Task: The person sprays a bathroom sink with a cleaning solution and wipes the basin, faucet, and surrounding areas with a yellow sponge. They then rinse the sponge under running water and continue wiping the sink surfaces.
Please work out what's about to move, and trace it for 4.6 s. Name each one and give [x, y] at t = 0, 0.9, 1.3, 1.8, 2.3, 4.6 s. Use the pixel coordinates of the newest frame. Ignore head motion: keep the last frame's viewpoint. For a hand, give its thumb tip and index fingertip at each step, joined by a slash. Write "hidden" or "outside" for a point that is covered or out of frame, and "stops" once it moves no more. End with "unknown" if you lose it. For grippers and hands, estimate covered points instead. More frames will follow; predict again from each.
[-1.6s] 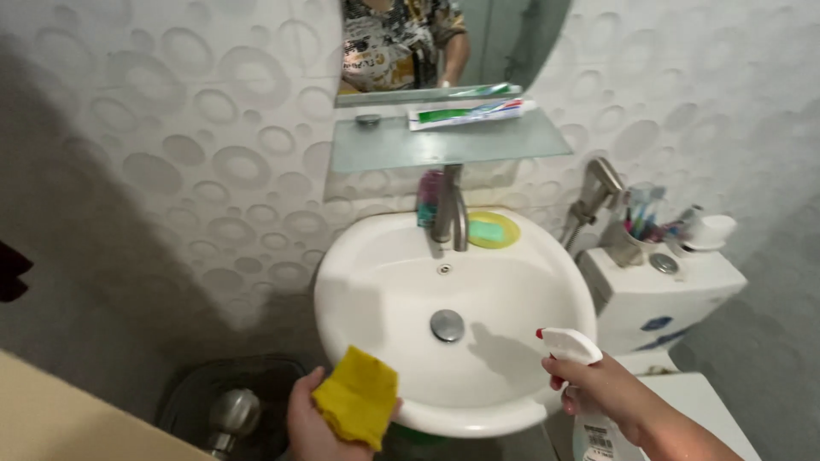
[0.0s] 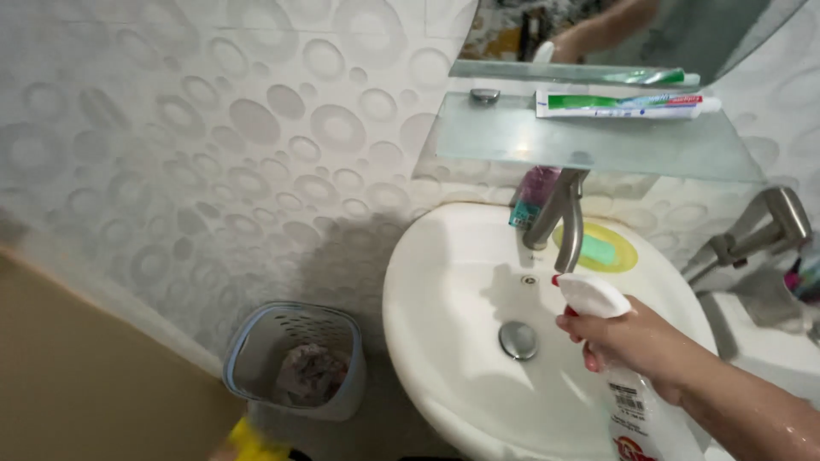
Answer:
yellow sponge cloth: hidden [323, 339] [298, 351] [300, 325] [313, 323] [485, 261]
spray bottle with white and red trigger: [628, 384] [510, 397] [504, 393] outside outside [719, 426]
yellow soap dish with green soap: [597, 247] [597, 247] [597, 247] [597, 247] [597, 247] [563, 202]
right hand: [556, 317]/[563, 323] [488, 311]/[496, 316] [484, 312]/[491, 309] [489, 432]/[498, 420] outside [707, 418]/[705, 405]

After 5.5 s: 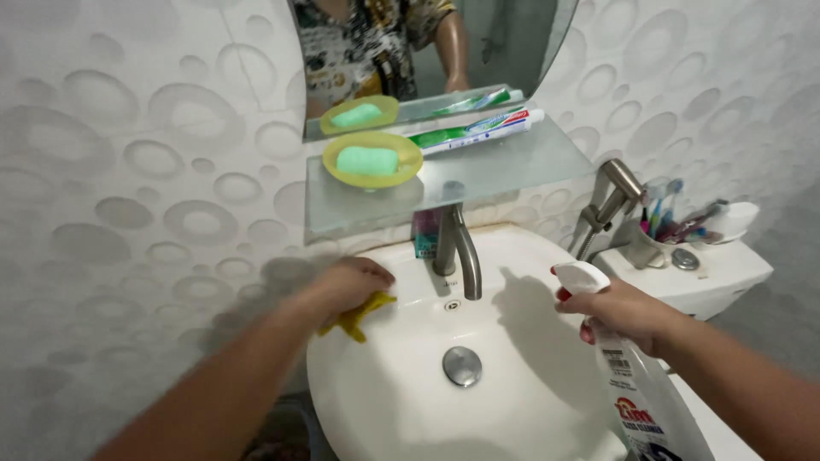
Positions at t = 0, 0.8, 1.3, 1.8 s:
yellow sponge cloth: [357, 314] [371, 290] [198, 448] [211, 457]
spray bottle with white and red trigger: [625, 378] [556, 351] [539, 365] [459, 383]
pink and teal sachet: [425, 233] [380, 260] [222, 390] [237, 397]
left hand: [391, 287]/[395, 287] [366, 263]/[362, 264] [210, 414]/[208, 410] [216, 427]/[215, 418]
right hand: [560, 305]/[562, 303] [504, 278]/[504, 274] [507, 318]/[509, 321] [414, 323]/[425, 317]

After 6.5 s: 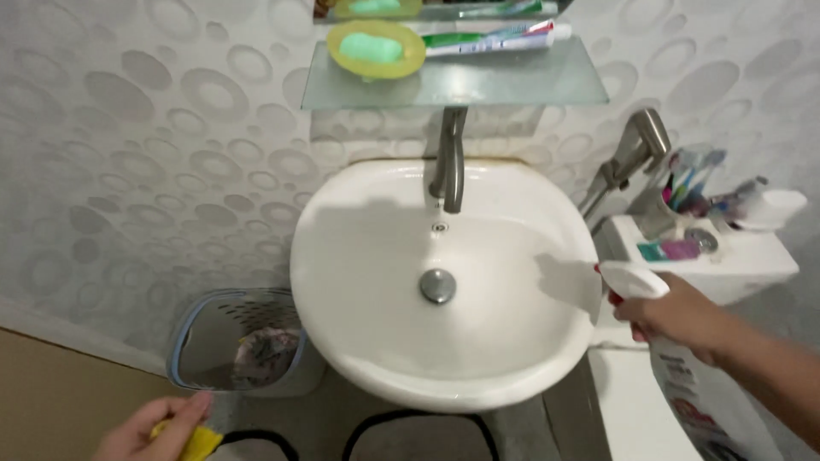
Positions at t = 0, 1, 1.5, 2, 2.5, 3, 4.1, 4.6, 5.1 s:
yellow sponge cloth: [192, 442] [189, 402] [236, 380] [298, 349] [257, 378] [212, 390] [486, 288] [510, 281] [523, 274]
spray bottle with white and red trigger: [679, 369] outside [506, 404] [731, 307] [692, 309] hidden [593, 292] [773, 232] outside
left hand: [196, 403]/[192, 410] [207, 367]/[200, 377] [253, 330]/[245, 349] [311, 311]/[308, 327] [261, 343]/[268, 350] [225, 340]/[224, 360] [472, 255]/[501, 257] [497, 246]/[522, 254] [514, 241]/[538, 244]
right hand: [609, 312]/[612, 302] [562, 395]/[566, 380] [553, 328]/[543, 305] [554, 253]/[555, 245] [535, 249]/[530, 232] [486, 355]/[466, 329] [525, 359]/[523, 342] [538, 366]/[529, 344] [561, 349]/[545, 323]

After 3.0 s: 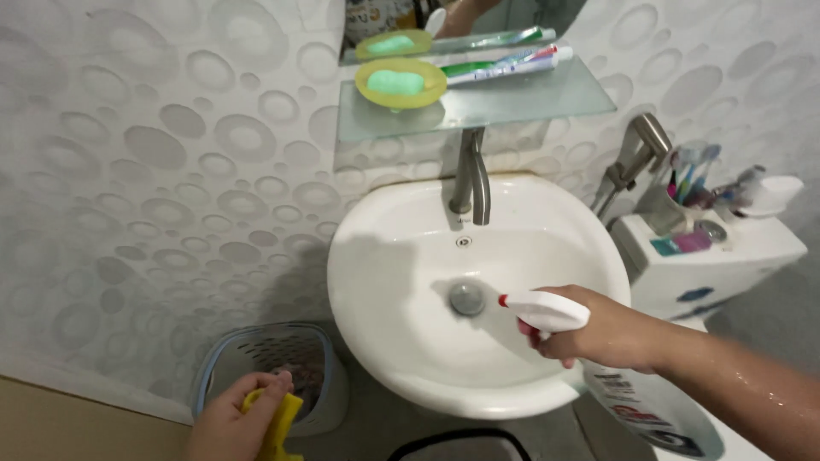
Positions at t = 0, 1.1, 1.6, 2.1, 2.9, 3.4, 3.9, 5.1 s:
yellow sponge cloth: [277, 423] [524, 291] [546, 282] [557, 274] [485, 310] [471, 298] [504, 290] [553, 210]
spray bottle with white and red trigger: [615, 382] [658, 355] [687, 340] [726, 312] [792, 363] [767, 362] [772, 353] [772, 353]
left hand: [283, 372]/[282, 392] [508, 262]/[533, 261] [531, 251]/[553, 256] [546, 244]/[566, 245] [470, 292]/[483, 298] [454, 283]/[459, 288] [479, 274]/[499, 272] [404, 243]/[407, 231]
right hand: [546, 351]/[520, 330] [576, 352]/[570, 336] [589, 357]/[576, 338] [607, 339]/[586, 317] [768, 353]/[770, 359] [753, 370]/[770, 365] [675, 348]/[656, 340] [524, 240]/[519, 211]

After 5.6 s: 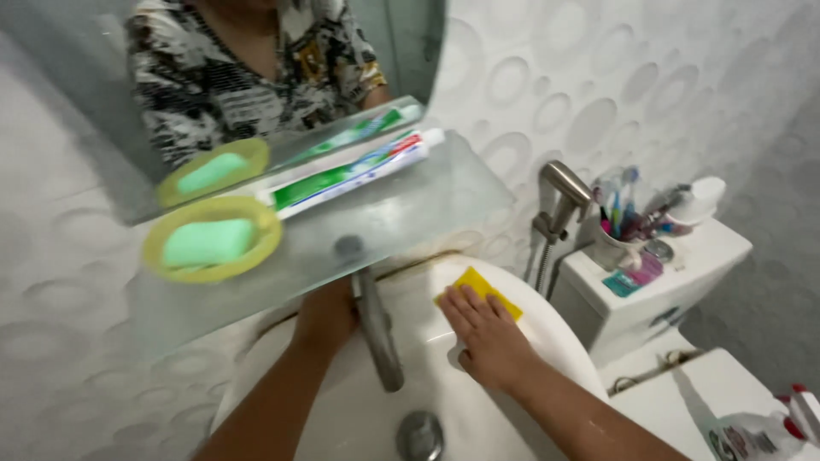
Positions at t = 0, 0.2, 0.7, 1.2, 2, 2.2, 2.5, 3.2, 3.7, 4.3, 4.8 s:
yellow sponge cloth: [480, 296] [481, 294] [423, 282] [446, 310] [425, 279] [462, 269] [461, 269] [421, 297] [416, 302] [444, 260] [479, 272]
small dark metal hook: hidden hidden hidden [169, 325] [146, 329] stops
left hand: [361, 303]/[363, 287] [350, 299]/[345, 283] [294, 400]/[288, 390] [182, 323]/[178, 317] outside/[241, 456] outside/[255, 449] outside/[261, 444] outside/[259, 442] outside/[258, 443] outside/[258, 443] outside/[259, 441]
right hand: [467, 345]/[456, 293] [478, 338]/[446, 299] [426, 302]/[410, 272] [443, 356]/[435, 315] [429, 298]/[414, 267] [437, 289]/[432, 261] [437, 290]/[434, 264] [417, 326]/[407, 302] [417, 326]/[407, 306] [445, 281]/[443, 246] [477, 295]/[486, 256]

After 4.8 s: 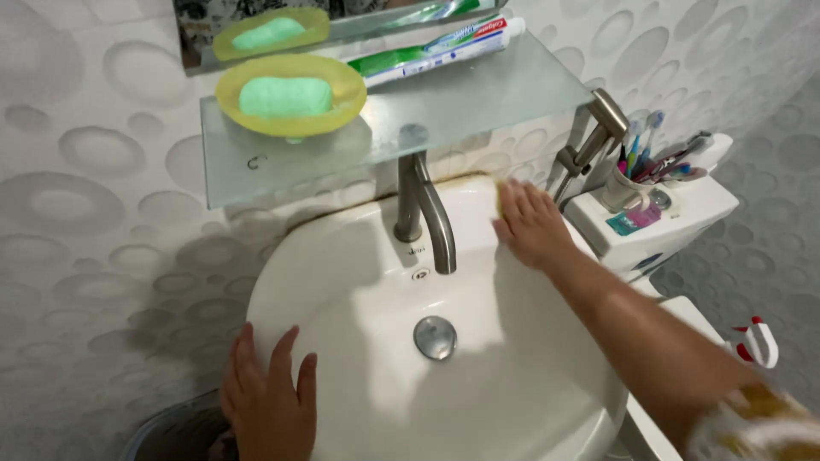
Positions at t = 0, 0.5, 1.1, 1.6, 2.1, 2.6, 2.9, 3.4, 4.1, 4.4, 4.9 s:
yellow sponge cloth: [505, 199] [600, 320] [560, 319] [593, 295] [519, 400] [400, 447] [354, 432] [291, 390] [290, 238] [293, 284] [320, 276]
left hand: [311, 357]/[289, 330] [313, 355]/[293, 330] [363, 402]/[360, 395] [362, 396]/[364, 389] [355, 368]/[354, 363] [178, 391]/[223, 353] [168, 370]/[217, 344] [217, 352]/[238, 329] [67, 434]/[111, 391] [128, 429]/[165, 392] [259, 323]/[251, 297]
right hand: [501, 220]/[514, 183] [584, 350]/[580, 304] [561, 363]/[544, 347] [617, 323]/[579, 320] [522, 446]/[498, 399] outside/[380, 432] outside/[348, 421] [271, 397]/[294, 340] [275, 256]/[275, 234] [273, 304]/[281, 259] [325, 292]/[319, 255]

